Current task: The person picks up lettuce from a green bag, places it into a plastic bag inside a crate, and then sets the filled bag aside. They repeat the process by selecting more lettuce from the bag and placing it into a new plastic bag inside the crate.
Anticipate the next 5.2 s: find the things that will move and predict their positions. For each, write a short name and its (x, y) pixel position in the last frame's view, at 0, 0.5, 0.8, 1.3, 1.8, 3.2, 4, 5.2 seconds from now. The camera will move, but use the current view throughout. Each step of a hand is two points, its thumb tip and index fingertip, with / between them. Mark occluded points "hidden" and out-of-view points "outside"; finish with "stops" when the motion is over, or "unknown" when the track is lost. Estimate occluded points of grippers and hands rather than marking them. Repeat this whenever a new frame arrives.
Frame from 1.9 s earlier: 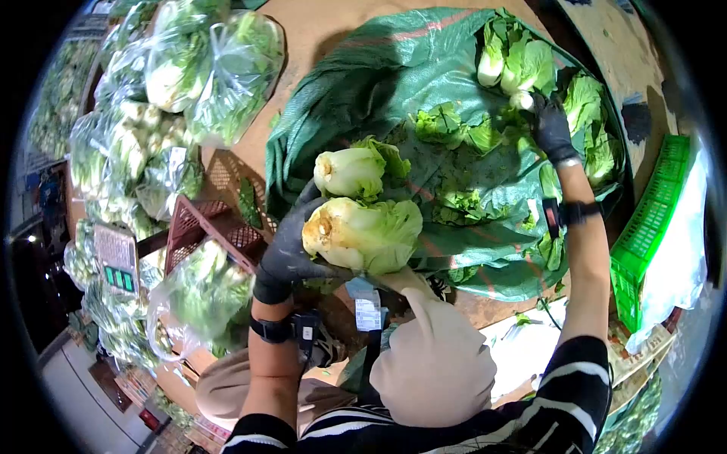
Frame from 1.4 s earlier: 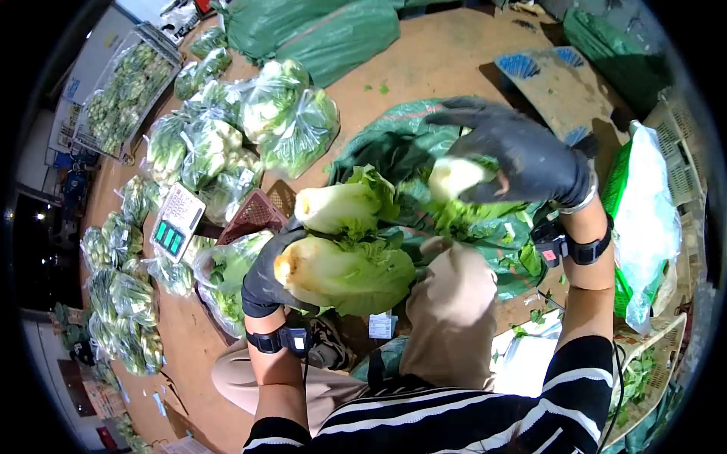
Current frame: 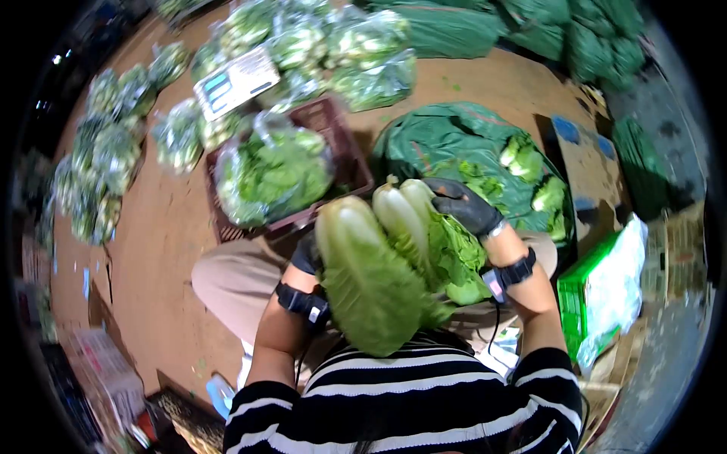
pair of lettuce heads: (375, 270) (347, 264) (276, 253) (286, 144) (246, 173) (245, 180) (236, 170) (258, 171)
small lettuce head: (445, 241) (385, 228) (297, 211) hidden hidden hidden hidden hidden
clear plastic bag of lettuce: (274, 173) (274, 173) (274, 173) (274, 173) (274, 173) (272, 161) (260, 160) (278, 167)
left hand: (350, 219)/(368, 212) (299, 239)/(324, 220) (224, 242)/(244, 234) (248, 160)/(270, 136) (236, 183)/(240, 179) (209, 163)/(218, 161) (195, 148)/(207, 145) (266, 151)/(258, 132)
right hand: (442, 203)/(425, 188) (388, 221)/(382, 201) (274, 200)/(264, 186) (271, 112)/(271, 113) (225, 152)/(216, 146) (249, 181)/(242, 155) (238, 144)/(232, 127) (313, 137)/(314, 138)

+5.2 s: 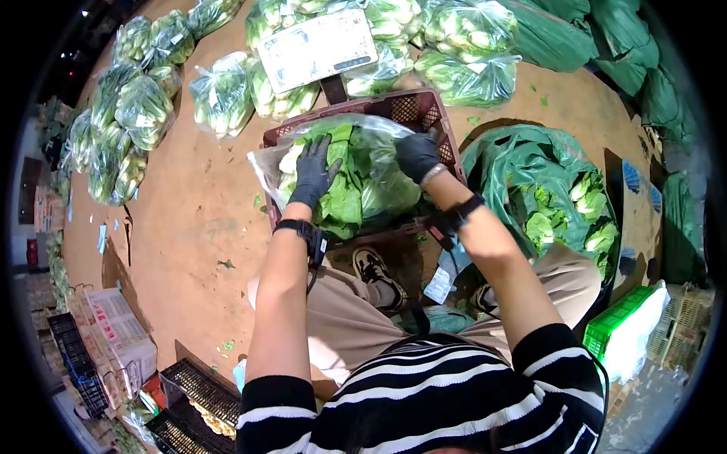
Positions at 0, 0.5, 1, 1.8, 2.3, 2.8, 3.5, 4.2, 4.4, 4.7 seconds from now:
pair of lettuce heads: (327, 182) (335, 177) (348, 168) hidden hidden hidden hidden hidden hidden hidden
broad green lettuce head: (592, 203) (592, 203) (592, 203) (592, 203) (598, 201) (560, 201) (575, 200) (467, 356) (454, 348) (456, 339)
slender green lettuce head: (583, 187) (583, 187) (583, 187) (583, 187) (583, 187) (583, 187) (607, 215) (513, 346) (500, 317) (475, 323)
clear plastic bag of lettuce: (350, 176) (349, 175) (361, 163) (346, 170) stops
left hand: (338, 158)/(329, 132) (337, 152)/(335, 133) (337, 159)/(340, 134) (397, 163)/(387, 155) (552, 192)/(549, 186) (554, 211)/(562, 187) (574, 217)/(585, 193) (477, 348)/(490, 287) (460, 338)/(469, 284) (465, 343)/(456, 285)
right hand: (405, 154)/(405, 153) (399, 210)/(405, 201) (427, 138)/(416, 129) (581, 213)/(578, 217) (584, 201)/(596, 208) (580, 195)/(585, 195) (620, 217)/(626, 208) (515, 305)/(510, 294) (496, 303)/(499, 274) (460, 338)/(471, 276)

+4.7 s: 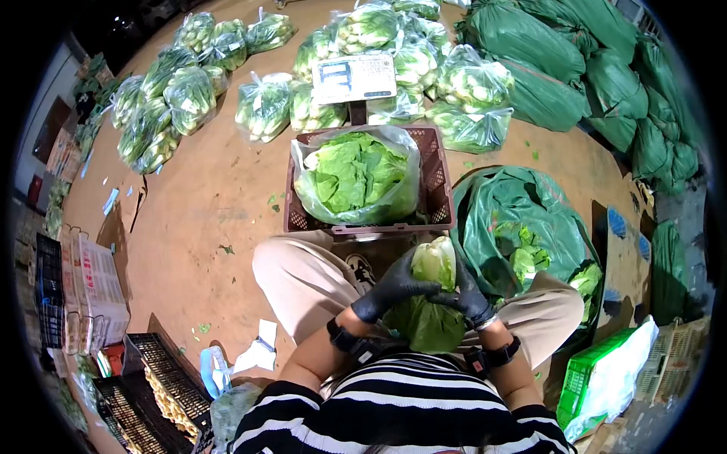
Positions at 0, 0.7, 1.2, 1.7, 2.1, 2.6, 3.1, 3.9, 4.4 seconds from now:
broad green lettuce head: (429, 295) (380, 295) (362, 288) (343, 145) (357, 154) (345, 161) (346, 169) (349, 171) (353, 181)
slender green lettuce head: (448, 284) (404, 273) (392, 271) (360, 124) (374, 141) hidden hidden hidden hidden
clear plastic bag of lettuce: (356, 176) (356, 176) (356, 176) (374, 180) (373, 169) (367, 170) (361, 175) stops
left hand: (436, 288)/(432, 241) (368, 305)/(388, 272) (342, 276)/(359, 260) (376, 159)/(379, 116) (398, 171)/(408, 145) (405, 170)/(411, 152) (411, 168)/(412, 156) (385, 178)/(380, 158) (289, 140)/(279, 135)
right hand: (433, 297)/(446, 242) (398, 299)/(396, 233) (377, 262)/(369, 212) (432, 130)/(421, 131) (439, 131)/(431, 123) (414, 127)/(407, 123) (421, 154)/(410, 148) (487, 174)/(480, 164) (458, 196)/(459, 178)

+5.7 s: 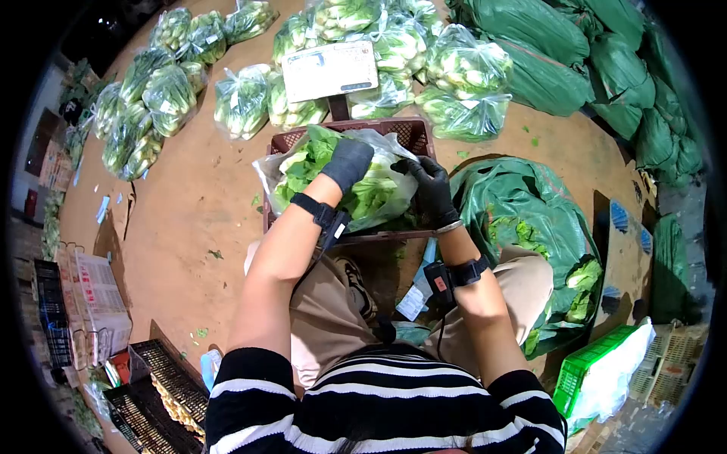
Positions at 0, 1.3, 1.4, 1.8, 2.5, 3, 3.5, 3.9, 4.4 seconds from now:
clear plastic bag of lettuce: (341, 179) (349, 190) (353, 188) (341, 185) (339, 181) (335, 187) (363, 192) (349, 174) (346, 182)
left hand: (374, 154)/(377, 150) (281, 162)/(255, 159) (290, 166)/(266, 167) (283, 191)/(282, 187) (329, 152)/(327, 147) (331, 155)/(326, 152) (296, 162)/(294, 157) (337, 129)/(334, 127) (354, 162)/(352, 122)
right hand: (412, 159)/(403, 160) (527, 284)/(535, 277) (529, 275)/(535, 266) (454, 187)/(431, 177) (343, 154)/(337, 143) (330, 160)/(325, 146) (395, 169)/(387, 174) (367, 157)/(358, 145) (354, 156)/(349, 140)

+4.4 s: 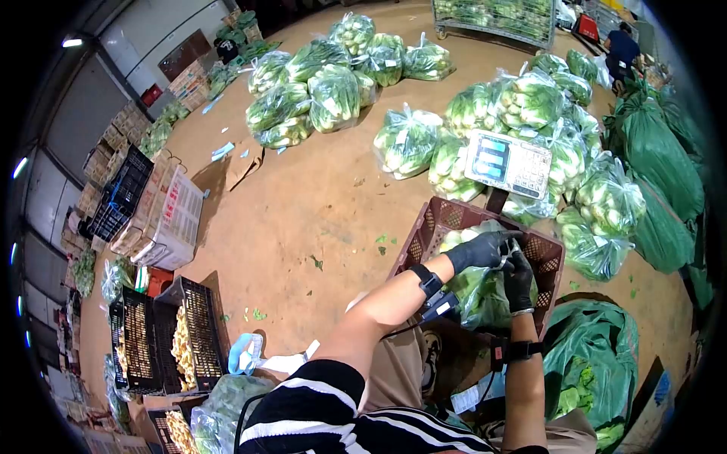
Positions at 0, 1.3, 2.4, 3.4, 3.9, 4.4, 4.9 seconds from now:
clear plastic bag of lettuce: (483, 278) (499, 284) (487, 283) stops
blue strip of white labels: (475, 394) (475, 394) (497, 394) (491, 405) (503, 394) (496, 402) (468, 386)
left hand: (505, 269)/(518, 233) (488, 229)/(489, 224) (501, 381)/(508, 369) (488, 410)/(499, 397) (501, 392)/(506, 383) (501, 394)/(507, 387) (480, 407)/(486, 403)
right hand: (505, 263)/(507, 246) (489, 298)/(489, 287) (516, 390)/(512, 385) (515, 400)/(515, 397) (515, 375)/(521, 369) (520, 386)/(522, 385) (518, 294)/(518, 289)

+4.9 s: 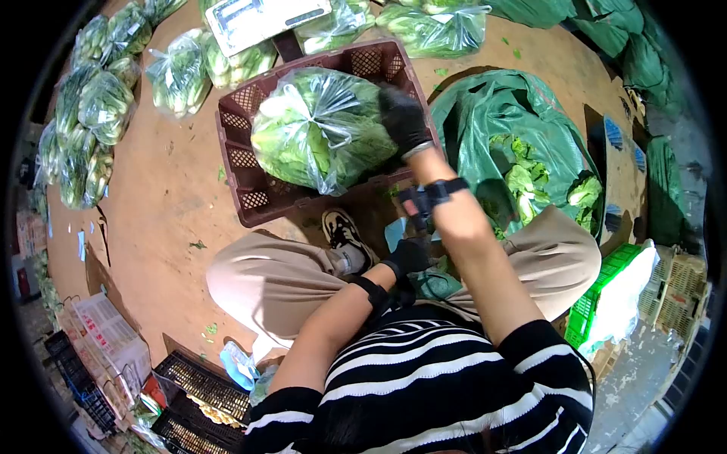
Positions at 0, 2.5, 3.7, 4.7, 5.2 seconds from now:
clear plastic bag of lettuce: (325, 128) outside hidden outside hidden
blue strip of white labels: (403, 235) (447, 211) (447, 211) (447, 211) hidden
left hand: (432, 249)/(435, 239) outside (404, 255)/(402, 229) (409, 259)/(408, 237) (529, 354)/(530, 348)
right hand: (368, 118)/(366, 114) outside (534, 323)/(540, 311) (540, 318)/(541, 313) (534, 351)/(532, 353)

